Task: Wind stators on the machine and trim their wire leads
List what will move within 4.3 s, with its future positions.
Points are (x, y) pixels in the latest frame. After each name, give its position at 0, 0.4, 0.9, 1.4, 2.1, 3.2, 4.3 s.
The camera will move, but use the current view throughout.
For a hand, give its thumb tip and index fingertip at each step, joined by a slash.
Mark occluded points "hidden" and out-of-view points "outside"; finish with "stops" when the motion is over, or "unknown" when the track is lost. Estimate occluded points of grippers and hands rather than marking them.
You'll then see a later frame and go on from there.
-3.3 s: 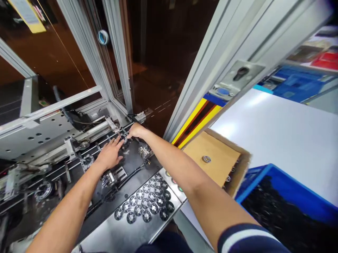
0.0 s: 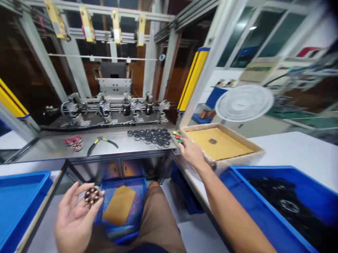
copper-wound stator: (92, 195) (99, 197) (101, 201) (102, 198) (108, 199) (115, 204) (113, 210)
left hand: (99, 200)/(77, 184) (107, 199)/(82, 183) (110, 205)/(87, 187) (110, 202)/(89, 181) (108, 208)/(91, 187) (117, 213)/(112, 198) (116, 218)/(113, 202)
right hand: (176, 143)/(178, 142) (116, 206)/(116, 196) (113, 206)/(115, 202) (118, 233)/(113, 234) (110, 206)/(117, 212) (118, 208)/(127, 208) (120, 201)/(125, 201)

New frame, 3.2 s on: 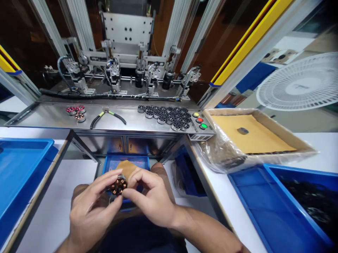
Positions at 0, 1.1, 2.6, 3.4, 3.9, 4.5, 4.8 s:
copper-wound stator: (119, 186) (116, 193) (109, 200) (113, 207) (112, 201) (113, 193) (116, 189)
left hand: (120, 193)/(115, 178) (119, 197)/(117, 184) (116, 202)/(114, 186) (118, 214)/(118, 189) (123, 212)/(113, 187) (125, 208)/(109, 180) (108, 198)/(118, 179)
right hand: (122, 193)/(132, 193) (125, 186)/(130, 186) (126, 197)/(123, 198) (117, 224)/(116, 209) (128, 210)/(120, 207) (126, 193)/(122, 199) (128, 189)/(124, 193)

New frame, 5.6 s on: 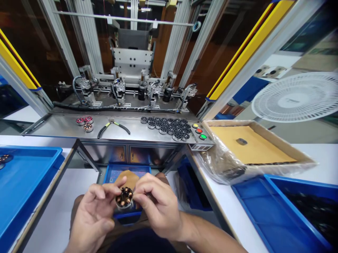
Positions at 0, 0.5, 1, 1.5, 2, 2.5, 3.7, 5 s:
copper-wound stator: (125, 198) (125, 199) (125, 202) (128, 205) (127, 210) (131, 210) (121, 214) (131, 216)
left hand: (109, 218)/(107, 194) (124, 210)/(130, 198) (126, 216)/(125, 198) (128, 216)/(125, 193) (124, 225)/(125, 208) (129, 215)/(139, 210) (99, 226)/(113, 195) (119, 215)/(136, 205)
right hand: (137, 195)/(135, 201) (137, 202)/(134, 207) (134, 193)/(137, 206) (133, 193)/(135, 203) (132, 196)/(136, 205) (143, 223)/(137, 223) (137, 203)/(133, 211) unknown

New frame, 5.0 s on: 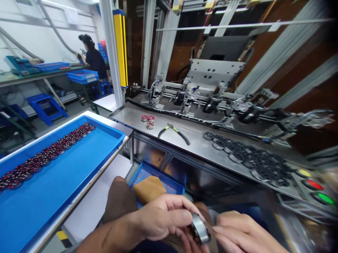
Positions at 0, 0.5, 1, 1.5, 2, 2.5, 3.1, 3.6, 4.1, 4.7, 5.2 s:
copper-wound stator: (199, 229) (193, 234) (204, 226) (185, 195) (180, 190) (203, 208) (192, 204) (187, 201) (179, 197) (156, 199) (129, 177)
left hand: (190, 219)/(201, 221) (190, 207)/outside (184, 191)/(208, 216) (195, 211)/(188, 186) (183, 202)/(181, 180) (189, 214)/(180, 176) (180, 209)/(187, 193) (189, 213)/(190, 192) (175, 207)/(182, 189) (155, 207)/(159, 196) (124, 178)/(124, 169)

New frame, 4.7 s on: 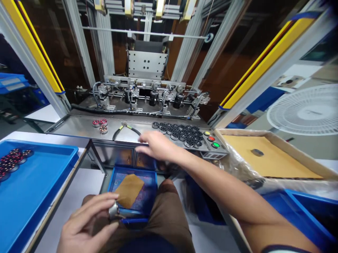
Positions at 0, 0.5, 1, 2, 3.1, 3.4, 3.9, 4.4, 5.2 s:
copper-wound stator: (113, 211) (82, 202) (97, 199) (116, 198) (118, 205) (118, 206) (120, 209) stops
green and black wire cutters: (126, 128) (125, 128) (140, 241) (139, 219) (139, 223) (141, 220) (141, 219) (154, 216) (145, 229)
left hand: (114, 220)/(114, 206) (75, 207)/(76, 195) (93, 202)/(94, 190) (118, 206)/(114, 188) (116, 210)/(116, 204) (115, 214)/(115, 206) (117, 218)/(121, 209) (115, 215)/(118, 201) (111, 218)/(114, 213)
right hand: (135, 151)/(138, 147) (130, 128)/(131, 127) (152, 242)/(150, 245) (146, 235)/(131, 205) (149, 238)/(131, 206) (149, 237)/(130, 206) (149, 235)/(131, 205) (163, 237)/(144, 206) outside/(131, 222)

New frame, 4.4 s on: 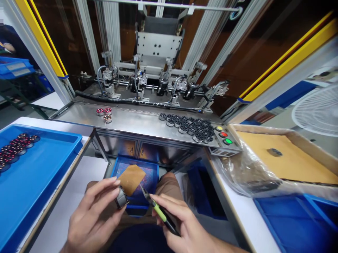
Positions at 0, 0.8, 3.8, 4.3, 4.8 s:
copper-wound stator: (121, 197) (120, 199) outside hidden hidden
green and black wire cutters: (157, 208) (147, 221) hidden (129, 123) (128, 119)
left hand: (117, 203)/(120, 191) (113, 206)/(116, 203) outside unknown
right hand: (165, 228)/(147, 197) outside/(133, 212) unknown

